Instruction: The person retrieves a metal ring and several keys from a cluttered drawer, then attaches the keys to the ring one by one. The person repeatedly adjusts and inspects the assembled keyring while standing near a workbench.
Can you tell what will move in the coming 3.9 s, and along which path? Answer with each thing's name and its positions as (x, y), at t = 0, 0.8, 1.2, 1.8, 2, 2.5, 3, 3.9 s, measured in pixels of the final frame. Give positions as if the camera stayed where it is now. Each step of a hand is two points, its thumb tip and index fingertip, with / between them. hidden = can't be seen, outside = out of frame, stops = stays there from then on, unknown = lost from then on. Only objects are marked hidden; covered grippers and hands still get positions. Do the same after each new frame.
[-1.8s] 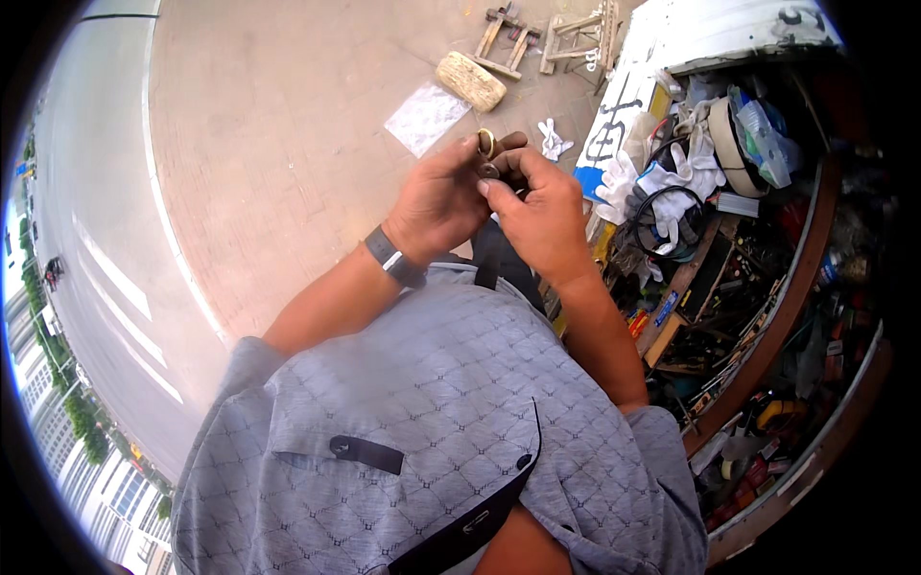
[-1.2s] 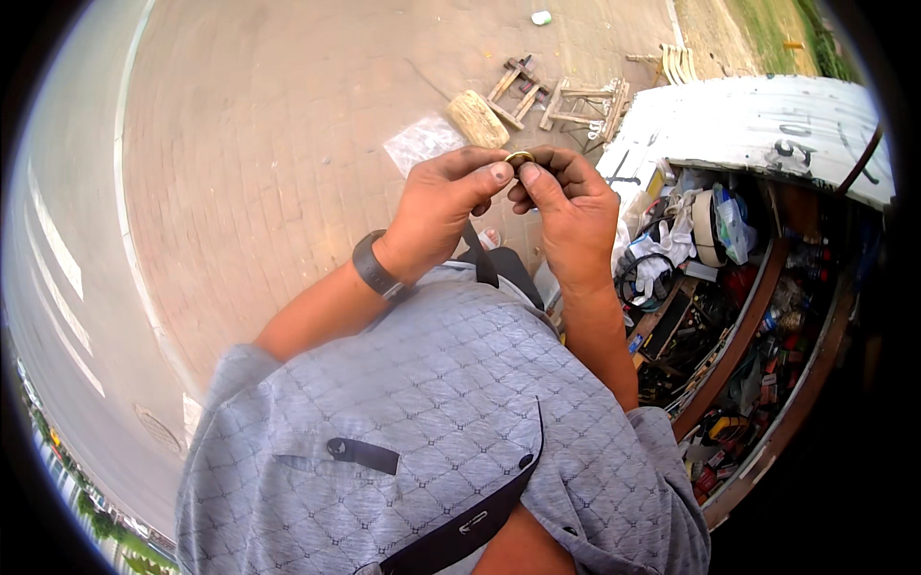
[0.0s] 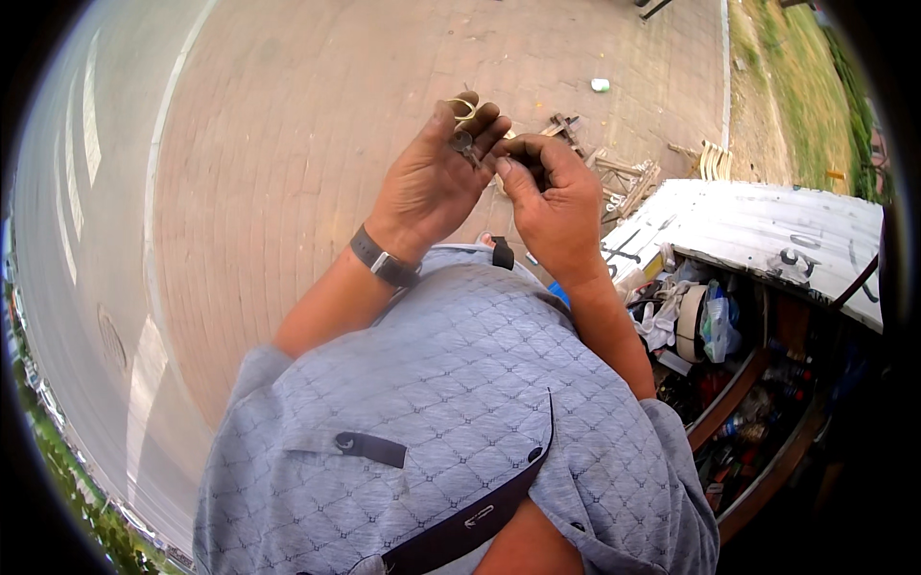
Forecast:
brass key ring: (460, 108) (493, 128) (471, 140) (448, 150) (444, 148) (446, 143) (444, 147) (443, 158)
pair of dark metal keys: (463, 144) (496, 150) (512, 154) (476, 161) (473, 160) (461, 156) (463, 161) (462, 164)
left hand: (437, 107)/(472, 101) (479, 126)/(513, 114) (474, 167)/(477, 122) (455, 175)/(460, 131) (453, 175)/(457, 130) (453, 164)/(453, 123) (448, 171)/(450, 126) (442, 181)/(449, 142)
right hand: (503, 166)/(510, 146) (504, 153)/(505, 135) (519, 164)/(516, 151) (487, 171)/(471, 154) (486, 169)/(469, 153) (474, 171)/(459, 161) stops

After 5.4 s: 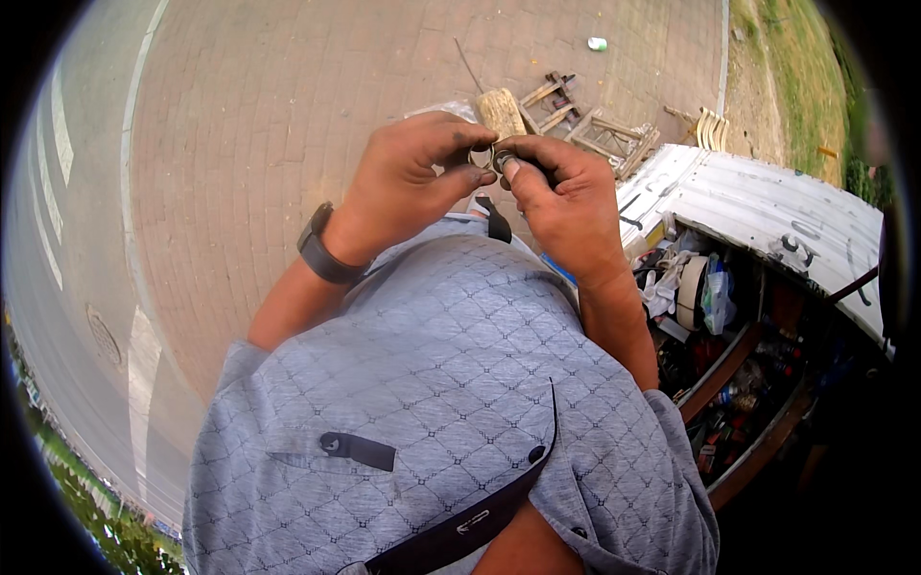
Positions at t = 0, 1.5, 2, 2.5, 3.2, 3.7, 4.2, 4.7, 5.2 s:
brass key ring: (482, 155) (464, 163) (431, 144) (478, 20) outside hidden hidden hidden hidden
pair of dark metal keys: (504, 162) (487, 168) (447, 151) (497, 29) outside hidden hidden hidden hidden
left hand: (475, 175)/(491, 139) (459, 177)/(468, 145) (425, 157)/(434, 129) (473, 29)/(485, 7) outside unknown
right hand: (514, 167)/(499, 155) (493, 173)/(481, 165) (452, 151)/(440, 156) (500, 26)/(487, 30) outside unknown

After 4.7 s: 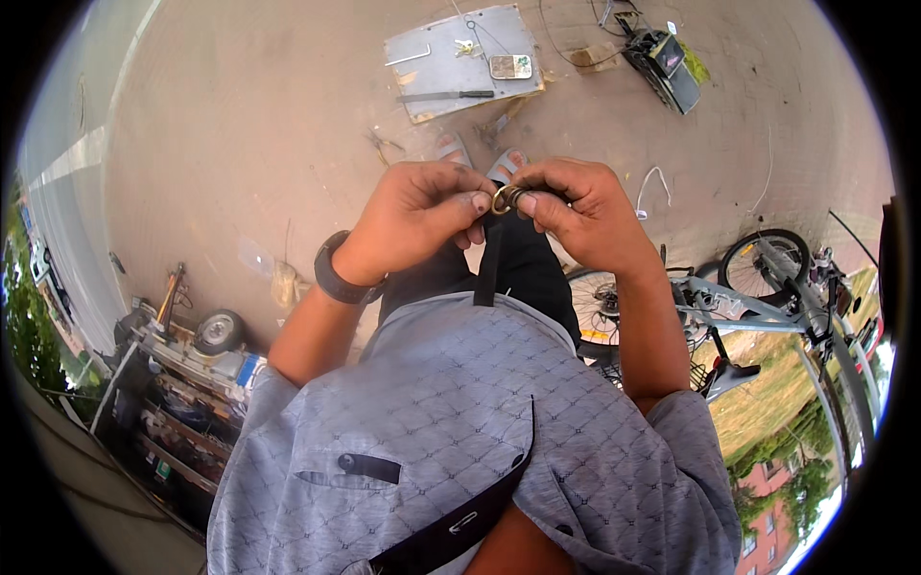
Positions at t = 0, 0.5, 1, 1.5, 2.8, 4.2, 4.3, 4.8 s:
brass key ring: (502, 200) (473, 125) (505, 104) (532, 135) (518, 147) (530, 158) (528, 157) (521, 141)
pair of dark metal keys: (515, 197) (485, 126) (512, 105) (536, 133) (523, 139) (528, 152) (525, 151) (517, 136)
left hand: (481, 201)/(494, 201) (459, 134)/(470, 133) (493, 113)/(498, 110) (523, 142)/(528, 141) (506, 151)/(510, 148) (519, 158)/(523, 159) (518, 156)/(521, 157) (510, 140)/(514, 138)
right hand: (527, 204)/(514, 194) (493, 126)/(484, 123) (514, 108)/(508, 102) (539, 133)/(532, 132) (527, 137)/(520, 136) (530, 149)/(526, 147) (526, 147)/(522, 145) (520, 130)/(515, 128)

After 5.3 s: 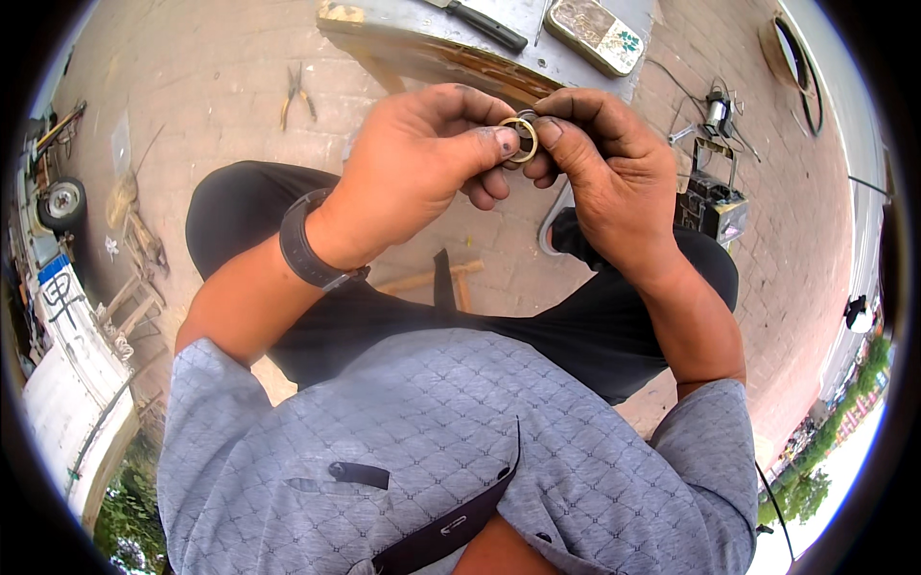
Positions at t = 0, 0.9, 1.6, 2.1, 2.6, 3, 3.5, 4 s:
brass key ring: (517, 139) (503, 162) (511, 139) (510, 133) (513, 101) (510, 108) (517, 94) (516, 97)
pair of dark metal keys: (528, 122) (528, 148) (526, 126) (523, 113) (530, 95) (531, 108) (534, 98) (538, 95)
left hand: (510, 137)/(513, 119) (497, 152)/(514, 139) (498, 134)/(511, 117) (498, 127)/(515, 109) (515, 114)/(517, 85) (517, 136)/(524, 87) (523, 120)/(524, 83) (527, 128)/(533, 71)
right hand: (547, 124)/(535, 113) (546, 141)/(534, 138) (540, 127)/(541, 122) (541, 111)/(530, 108) (550, 102)/(543, 84) (550, 114)/(544, 100) (556, 111)/(552, 97) (557, 111)/(560, 98)

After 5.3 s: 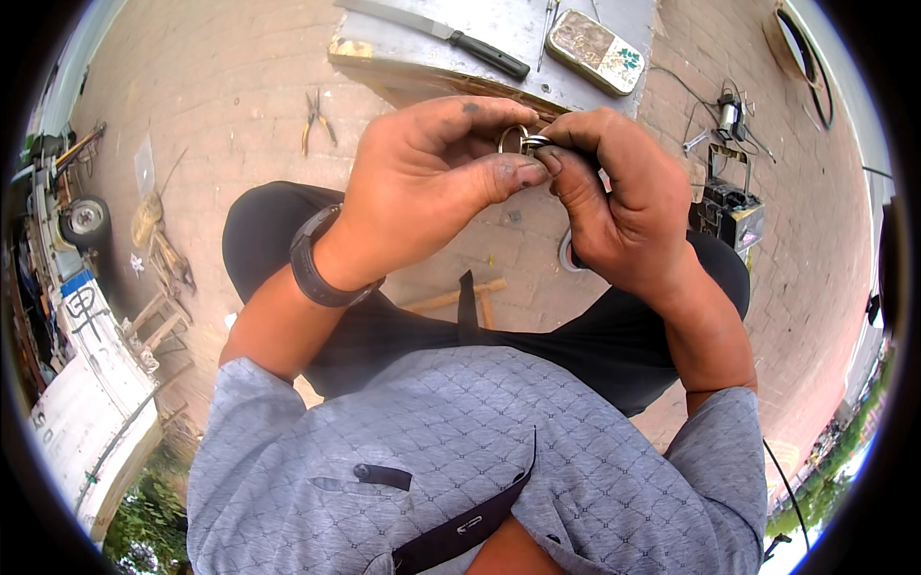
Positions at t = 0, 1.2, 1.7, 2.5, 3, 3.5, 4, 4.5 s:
brass key ring: (514, 142) (497, 123) (471, 96) hidden hidden hidden hidden hidden
pair of dark metal keys: (537, 142) (518, 136) (496, 116) (489, 10) stops
yellow string: hidden outside outside outside outside outside outside (586, 4)
left hand: (526, 175)/(532, 113) (491, 136)/(496, 121) (461, 81)/(468, 93) outside outside outside outside outside
right hand: (551, 154)/(553, 141) (544, 147)/(527, 135) (531, 134)/(525, 113) outside outside outside outside outside

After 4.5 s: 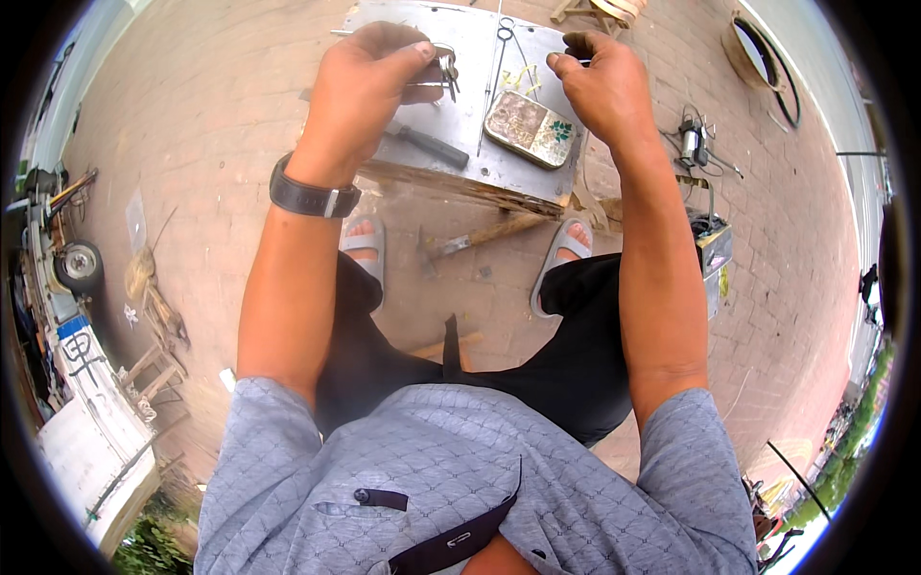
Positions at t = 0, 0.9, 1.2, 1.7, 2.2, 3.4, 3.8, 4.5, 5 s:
brass key ring: hidden (406, 84) (406, 84) (406, 84) (406, 84) (411, 83) (376, 91) hidden hidden
pair of dark metal keys: (433, 91) (433, 91) (433, 91) (433, 91) (433, 91) (417, 98) (384, 91) hidden hidden
bunch of silver keys: (449, 75) (313, 58) (299, 81) (294, 90) hidden hidden hidden hidden hidden
yellow string: (524, 79) (520, 83) (528, 80) (514, 40) (542, 37) (514, 67) (514, 67) hidden hidden
left hand: (427, 44)/(426, 43) (300, 42)/(321, 33) (288, 50)/(311, 42) (293, 46)/(311, 46) (320, 40)/(332, 50) (403, 85)/(401, 80) (366, 96)/(364, 73) (68, 305)/(59, 270) (39, 356)/(41, 348)
right hand: (557, 54)/(566, 45) (542, 67)/(547, 57) (547, 68)/(549, 55) (537, 44)/(541, 47) (560, 43)/(568, 41) (482, 102)/(477, 79) (429, 151)/(432, 129) (121, 226)/(134, 244) (205, 54)/(218, 58)

